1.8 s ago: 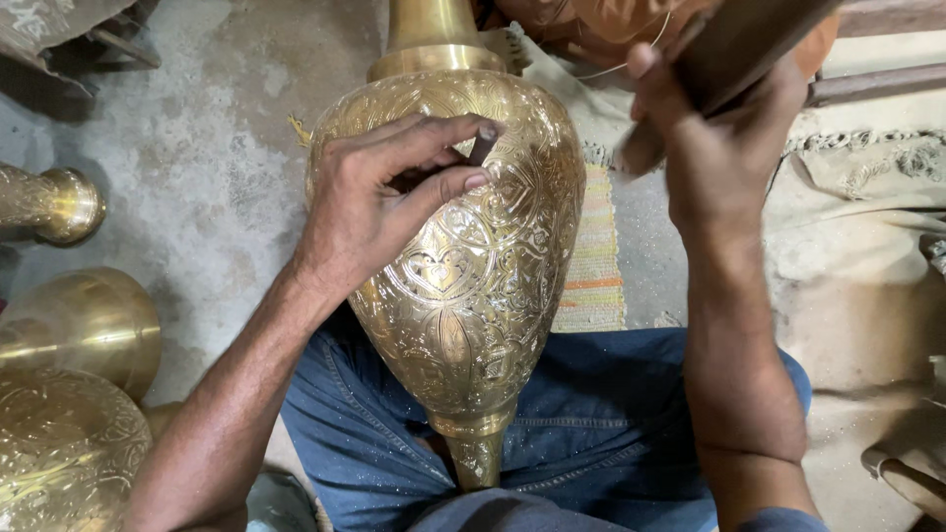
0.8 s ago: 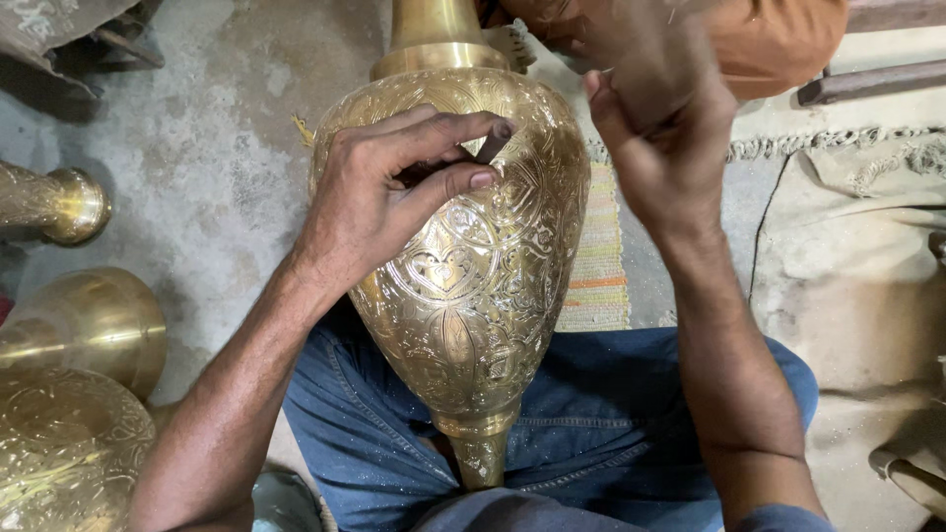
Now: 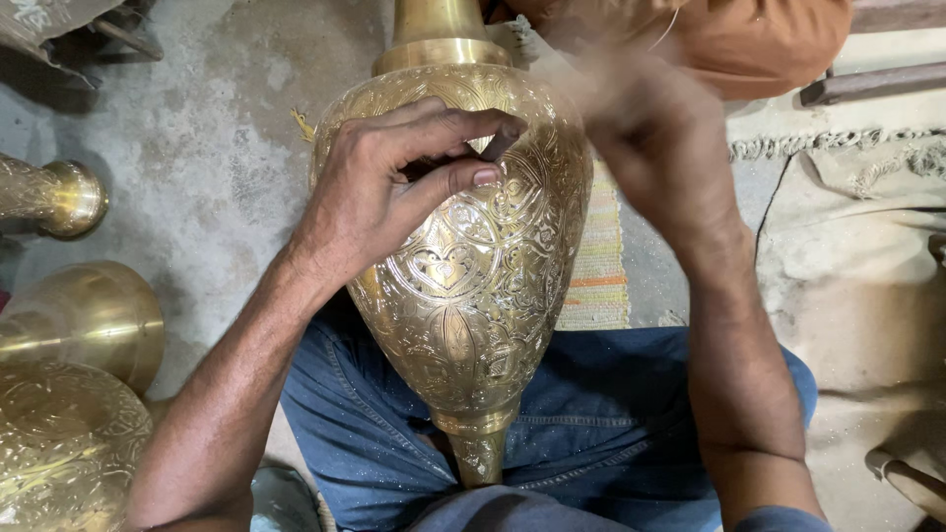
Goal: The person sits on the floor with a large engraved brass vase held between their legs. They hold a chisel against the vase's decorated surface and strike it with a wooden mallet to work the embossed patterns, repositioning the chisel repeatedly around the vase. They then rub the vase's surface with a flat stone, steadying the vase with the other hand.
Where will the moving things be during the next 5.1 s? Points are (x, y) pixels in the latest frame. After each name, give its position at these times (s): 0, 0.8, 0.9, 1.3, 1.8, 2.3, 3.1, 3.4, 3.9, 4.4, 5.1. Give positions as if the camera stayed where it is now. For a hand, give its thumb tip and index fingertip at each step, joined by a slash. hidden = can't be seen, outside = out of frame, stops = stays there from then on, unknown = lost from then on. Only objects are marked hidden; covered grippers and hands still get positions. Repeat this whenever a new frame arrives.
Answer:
small metal chisel: (498, 143) (493, 150) (497, 149) (498, 152) (500, 158) (478, 166) (298, 153) (279, 164) (280, 169) (299, 175) (316, 167)
flat wooden mallet stick: (609, 81) (594, 114) (697, 58) (613, 97) (667, 64) (580, 135) (602, 120) (595, 105) (590, 86) (567, 95) (595, 88)
left hand: (486, 185)/(495, 135) (485, 187)/(497, 137) (484, 189)/(496, 139) (485, 191)/(500, 141) (479, 193)/(494, 146) (474, 194)/(498, 147) (308, 166)/(302, 150) (290, 164)/(294, 154) (286, 159)/(293, 152) (309, 182)/(304, 160) (316, 161)/(308, 135)
right hand: (595, 99)/(620, 78) (609, 95)/(625, 74) (603, 87)/(625, 72) (608, 94)/(633, 68) (590, 101)/(617, 79) (590, 112)/(605, 84) (557, 74)/(553, 102) (555, 86)/(569, 122) (560, 101)/(582, 123) (537, 131)/(564, 72) (536, 111)/(565, 90)

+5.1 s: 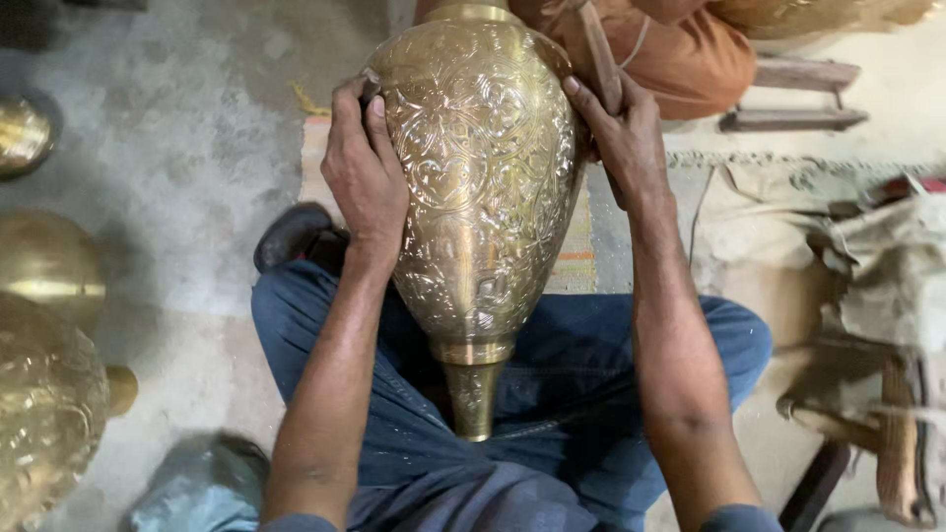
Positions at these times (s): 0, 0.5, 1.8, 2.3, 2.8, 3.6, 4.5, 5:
large engraved brass vase: (473, 170) (464, 164) (473, 188) (467, 190) (468, 191) (471, 164) (473, 190) (473, 190)
small metal chisel: (368, 92) (392, 79) (333, 136) (332, 155) (341, 146) (318, 165) (425, 236) (435, 235)
flat wooden mallet stick: (600, 66) (568, 55) (616, 144) (630, 134) (618, 144) (643, 142) (618, 237) (595, 229)
left hand: (373, 83)/(364, 63) (394, 69)/(376, 38) (343, 105)/(344, 91) (343, 130)/(338, 118) (353, 128)/(356, 107) (325, 149)/(322, 140) (440, 242)/(423, 219) (447, 244)/(432, 219)
right hand: (558, 75)/(571, 72) (511, 57)/(567, 25) (592, 107)/(590, 89) (599, 111)/(598, 92) (593, 124)/(589, 96) (607, 128)/(611, 119) (589, 262)/(620, 251) (581, 253)/(606, 231)

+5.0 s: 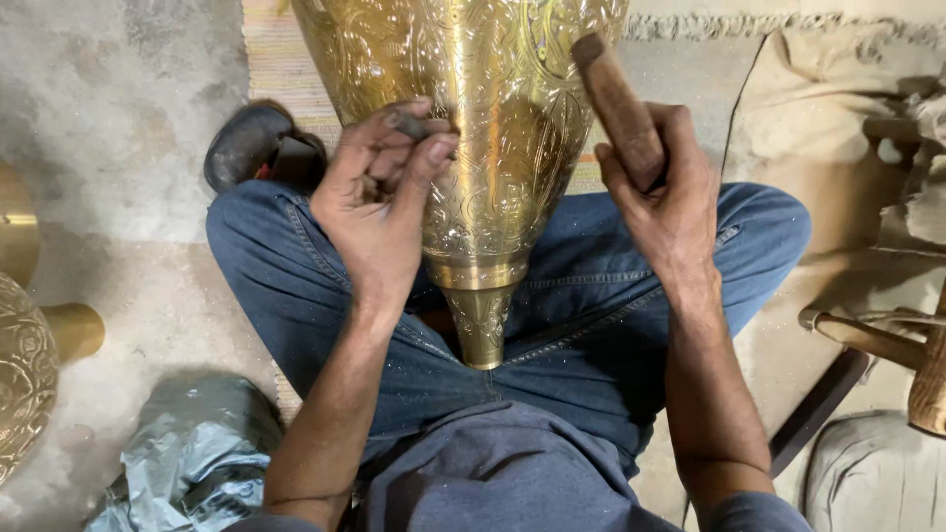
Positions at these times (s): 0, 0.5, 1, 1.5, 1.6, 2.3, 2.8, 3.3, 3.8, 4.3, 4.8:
large engraved brass vase: (464, 71) (464, 71) (464, 71) (459, 50) (464, 45) (472, 40) (486, 42) stops
small metal chisel: (418, 132) (469, 121) (362, 133) (220, 19) (239, 25) (283, 9) (520, 52) (518, 55) (523, 55) (529, 48) (538, 46)
flat wooden mallet stick: (624, 118) (593, 82) (612, 35) (644, 58) (635, 28) outside (618, 16) (679, 19) (755, 22) (739, 16) (721, 25)
left hand: (435, 144)/(412, 109) (486, 138)/(464, 97) (388, 131)/(354, 109) (265, 13)/outside outside (306, 13)/outside (517, 83)/(520, 28) (515, 84)/(510, 37) (520, 90)/(520, 39) (520, 87)/(524, 33) (530, 87)/(536, 34)
right hand: (604, 152)/(638, 121) (628, 109)/(628, 41) (649, 57)/(663, 7) outside outside outside (625, 53)/outside unknown

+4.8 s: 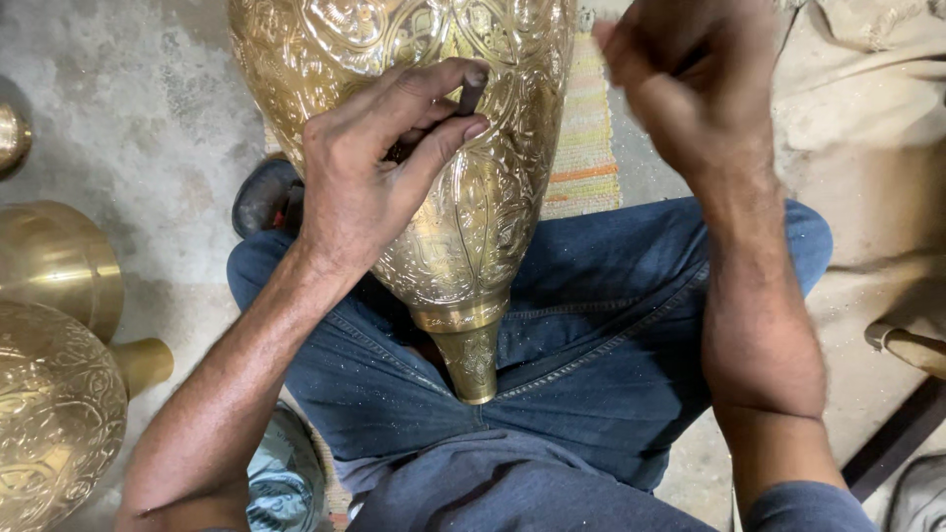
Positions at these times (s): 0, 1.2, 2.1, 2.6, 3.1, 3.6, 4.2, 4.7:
small metal chisel: (471, 92) (479, 90) (484, 90) (486, 90) (488, 94) (490, 95) stops
flat wooden mallet stick: (680, 33) (671, 42) (647, 30) (669, 38) (659, 48) (641, 47) (649, 44) (671, 39)
left hand: (473, 130)/(466, 81) (477, 127)/(475, 70) (480, 129)/(478, 75) (480, 129)/(477, 75) (482, 131)/(478, 81) (481, 132)/(481, 75) (480, 135)/(492, 72) (482, 138)/(496, 73)
right hand: (616, 48)/(646, 36) (628, 47)/(649, 44) (593, 55)/(604, 54) (610, 55)/(613, 48) (618, 33)/(630, 32) (602, 45)/(615, 36) (621, 36)/(637, 10) (607, 17)/(641, 44)

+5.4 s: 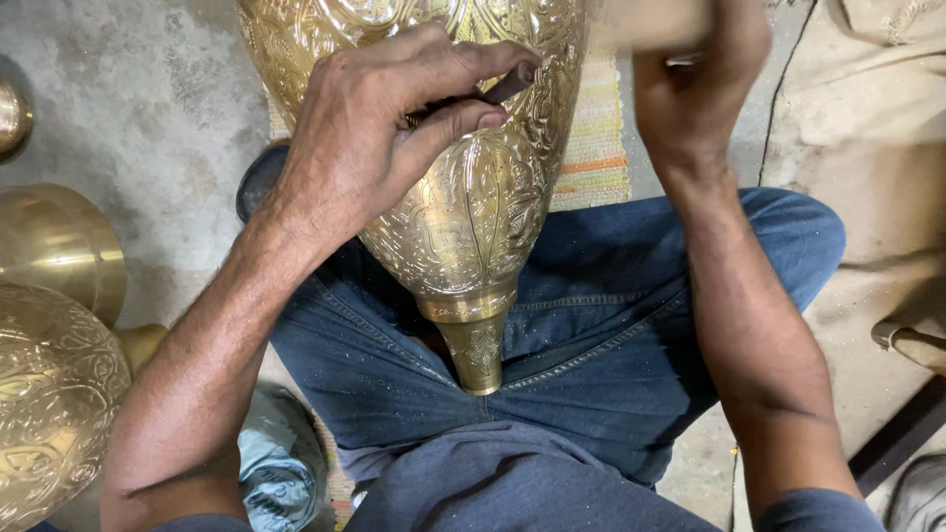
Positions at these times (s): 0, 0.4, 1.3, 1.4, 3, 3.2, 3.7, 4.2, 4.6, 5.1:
small metal chisel: (510, 84) (502, 91) (501, 96) (505, 92) (449, 79) (454, 68) (453, 78) (454, 74) (460, 63) (447, 93)
flat wooden mallet stick: (658, 25) (613, 46) (603, 66) (657, 36) outside outside (567, 17) (571, 19) (655, 1) (559, 7)
left hand: (491, 126)/(507, 62) (485, 126)/(502, 64) (483, 130)/(505, 67) (487, 132)/(507, 68) (455, 109)/(439, 58) (460, 108)/(446, 52) (461, 109)/(448, 60) (463, 105)/(448, 54) (462, 103)/(449, 42) (458, 113)/(437, 65)
right hand: (646, 25)/outside (636, 19)/outside (610, 22)/(626, 46) (609, 19)/(628, 42) outside outside outside (618, 21)/(630, 21) (591, 15)/(620, 45) (597, 28)/outside

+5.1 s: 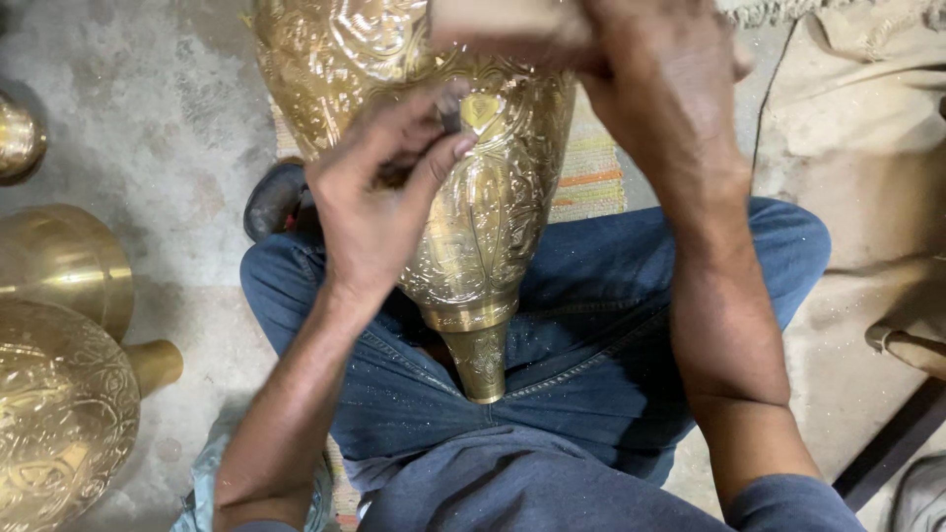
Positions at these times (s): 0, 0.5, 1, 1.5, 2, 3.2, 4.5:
flat wooden mallet stick: (554, 33) (578, 42) (656, 40) (645, 46) (649, 41) (661, 32) (561, 38)
left hand: (462, 132)/(441, 88) (462, 144)/(439, 101) (459, 141)/(441, 105) (462, 140)/(442, 101) (464, 140)/(446, 104) (464, 145)/(441, 104) (459, 150)/(428, 112)
right hand: (590, 52)/(587, 7) (668, 42)/(668, 24) (620, 42)/(653, 69) (598, 35)/(639, 62) (605, 36)/(636, 66) (621, 32)/(655, 43) (631, 51)/(657, 28)

